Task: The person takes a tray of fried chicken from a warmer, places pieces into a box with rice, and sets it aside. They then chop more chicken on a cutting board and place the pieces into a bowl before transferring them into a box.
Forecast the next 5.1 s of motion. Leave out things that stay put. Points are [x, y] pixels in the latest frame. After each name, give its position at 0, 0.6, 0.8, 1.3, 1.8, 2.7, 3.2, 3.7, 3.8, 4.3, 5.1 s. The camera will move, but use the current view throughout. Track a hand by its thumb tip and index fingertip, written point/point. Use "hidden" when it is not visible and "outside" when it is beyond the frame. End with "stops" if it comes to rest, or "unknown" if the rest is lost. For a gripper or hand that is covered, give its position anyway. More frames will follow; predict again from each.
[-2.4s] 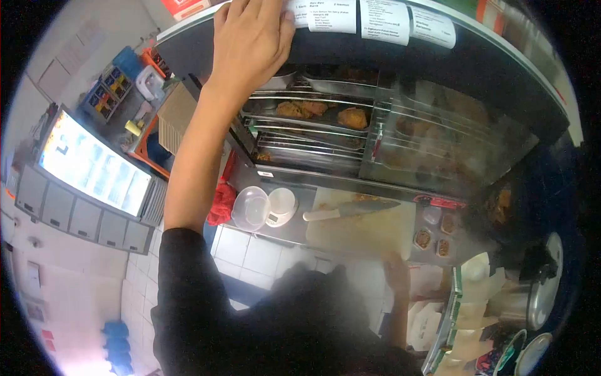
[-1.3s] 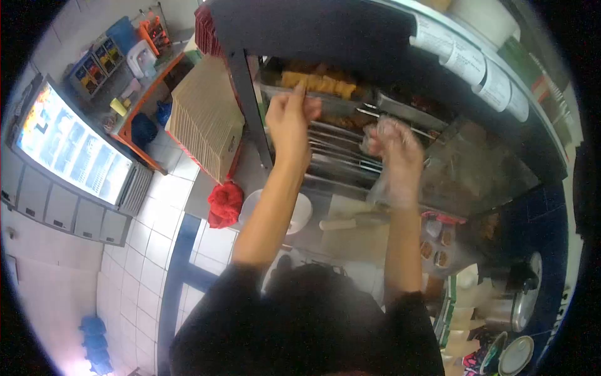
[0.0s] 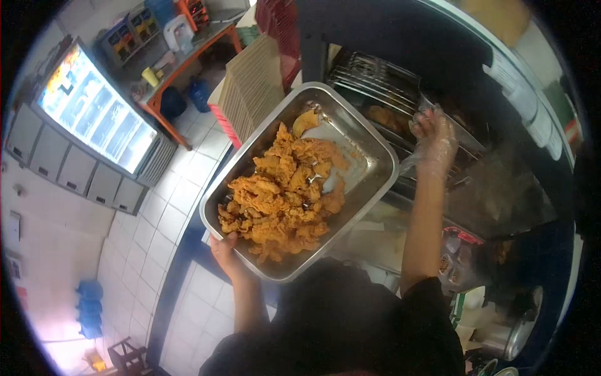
steel tray of small fried chicken pieces: [299, 183] [297, 212] [304, 227] [306, 262] [365, 252] [400, 241] stops
short white order ticket: [498, 70] [498, 70] [498, 70] [498, 70] [498, 70] [498, 70] outside outside stops
steel tray of dark chicken pieces: [451, 120] [553, 80] stops
left hand: [235, 232]/[225, 210] [238, 234]/[232, 219] [241, 231]/[240, 218] [252, 232]/[257, 224] [332, 234]/[335, 227] [374, 159]/[364, 152] unknown
right hand: [439, 111]/[434, 109] [367, 195]/[372, 182] [342, 225]/[355, 214] [345, 276]/[355, 283] [525, 278]/[522, 275] unknown

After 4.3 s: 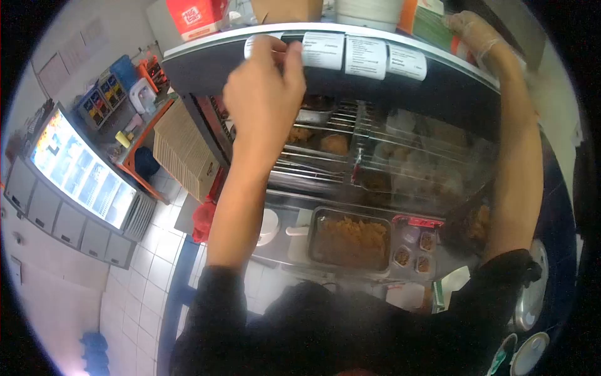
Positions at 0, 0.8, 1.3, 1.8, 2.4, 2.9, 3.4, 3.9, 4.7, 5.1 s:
orange, green and white takeaway box: [434, 23] outside [485, 106] [273, 265] [257, 256] [268, 252] [276, 254] [260, 255] [273, 256] [275, 255]
small fried chicken pieces: hidden hidden hidden hidden hidden [328, 222] [286, 265] [268, 265] [278, 267] [280, 267]
left hand: [298, 46]/[280, 50] [475, 56]/[461, 48] [428, 232]/[433, 217] [261, 260]/[260, 263] [242, 248]/[246, 257] [249, 241]/[256, 246] [255, 243]/[262, 248] [241, 245]/[248, 250] [253, 243]/[261, 249] [255, 243]/[263, 248]
right hand: [448, 16]/[452, 25] outside [558, 240]/[570, 220] [362, 244]/[372, 231] [321, 230]/[325, 214] [324, 216]/[331, 218] [301, 251]/[304, 241] [324, 230]/[324, 228] [332, 233]/[331, 228] [301, 243]/[302, 235]

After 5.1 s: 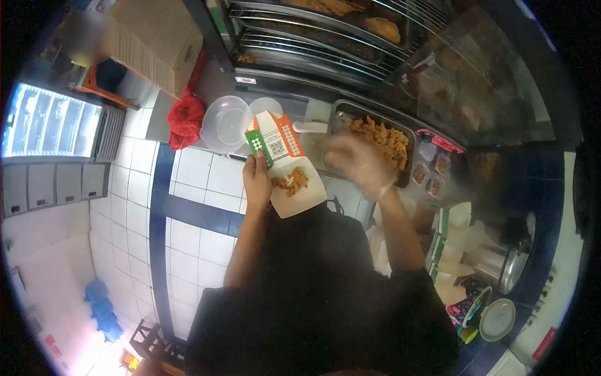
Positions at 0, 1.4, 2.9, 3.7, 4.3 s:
orange, green and white takeaway box: [285, 163] [304, 158] [292, 163] [309, 159] [322, 153]
small fried chicken pieces: [293, 180] [307, 181] hidden hidden hidden
left hand: [259, 148]/[269, 155] [281, 141]/[287, 148] [269, 146]/[274, 147] [289, 140]/[298, 146] [301, 134]/[308, 139]
right hand: [333, 154]/[333, 141] [365, 141]/[364, 138] [386, 133]/[375, 130] [395, 168]/[391, 164] [406, 162]/[406, 157]

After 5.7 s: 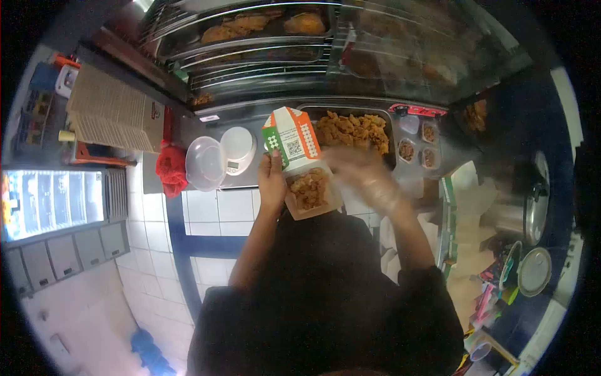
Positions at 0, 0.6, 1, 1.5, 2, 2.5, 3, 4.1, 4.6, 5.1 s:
orange, green and white takeaway box: [300, 163] [290, 166] [269, 164] [267, 162] [265, 160] [270, 160] [274, 163] [367, 200] [461, 303] [467, 326]
left hand: [275, 148]/[284, 151] [264, 153]/[271, 159] [244, 149]/[256, 154] [244, 148]/[255, 155] [244, 146]/[250, 156] [248, 145]/[254, 154] [250, 145]/[258, 152] [356, 171]/[353, 171] [465, 291]/[462, 280] [449, 288]/[440, 274]
right hand: [337, 170]/[327, 161] [375, 152]/[373, 151] [377, 151]/[377, 148] [374, 158]/[375, 152] [360, 149]/[366, 145] [398, 134]/[392, 129] [380, 150]/[380, 148] [382, 242]/[400, 226] [439, 339]/[444, 335] [463, 336]/[461, 334]

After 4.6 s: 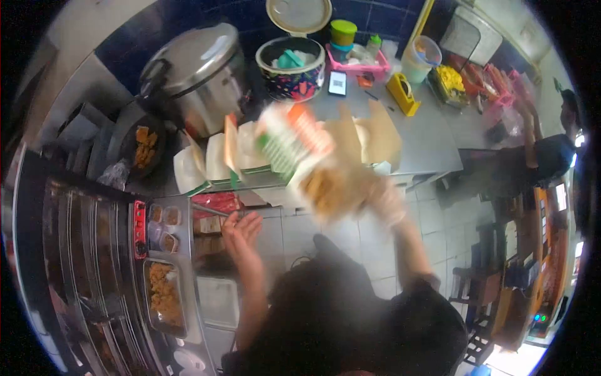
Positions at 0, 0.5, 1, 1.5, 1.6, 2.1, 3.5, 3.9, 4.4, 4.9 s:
steel tray of small fried chicken pieces: [166, 297] [166, 297] [166, 297] [166, 297] [166, 297] [168, 316] outside outside outside outside
orange, green and white takeaway box: [308, 162] [385, 99] hidden hidden hidden hidden hidden hidden hidden hidden
steel tray of dark chicken pieces: hidden hidden hidden [87, 354] [87, 354] [87, 354] [72, 330] [75, 332] [79, 333] [83, 334]
left hand: [225, 230]/[235, 213] [236, 241]/[238, 237] [243, 280]/[234, 277] [192, 343]/[190, 341] [172, 340]/[174, 341] [185, 350]/[190, 350] outside outside outside [99, 375]/[104, 375]
right hand: [367, 184]/[364, 172] [399, 102]/[397, 105] [412, 89]/[414, 79] [185, 295]/[185, 288] [176, 313]/[181, 309] [162, 325]/[166, 316] [81, 345]/[81, 343] [85, 339]/[82, 338] [93, 338]/[90, 337] [91, 346]/[90, 343]

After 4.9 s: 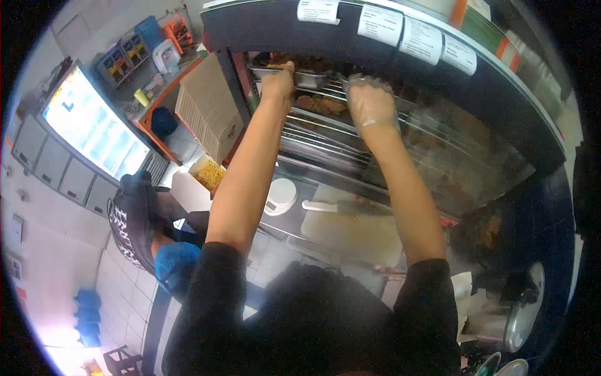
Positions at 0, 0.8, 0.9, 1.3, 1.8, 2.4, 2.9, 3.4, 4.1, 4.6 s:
steel tray of small fried chicken pieces: [291, 70] [283, 51] stops
steel tray of dark chicken pieces: [371, 85] [374, 70] stops
large rounded fried chicken piece: [368, 109] [368, 109] [368, 109] [368, 109] [368, 109] [368, 109] [368, 109] [376, 104] [338, 95] [346, 98]
left hand: [291, 62]/[287, 67] [380, 138]/[368, 135] [395, 136]/[382, 131] [395, 140]/[388, 137] [386, 147]/[380, 146] [385, 158]/[381, 148] [375, 148]/[365, 135] [363, 190]/[364, 183] [353, 199]/[355, 195] [351, 208]/[354, 205]
right hand: [357, 93]/[358, 92] [408, 196]/[408, 191] [455, 196]/[455, 193] [481, 186]/[481, 183] [446, 158]/[455, 157] [347, 104]/[358, 108] [327, 144]/[331, 129] [368, 90]/[376, 86] [343, 104]/[347, 96] [351, 106]/[356, 97]

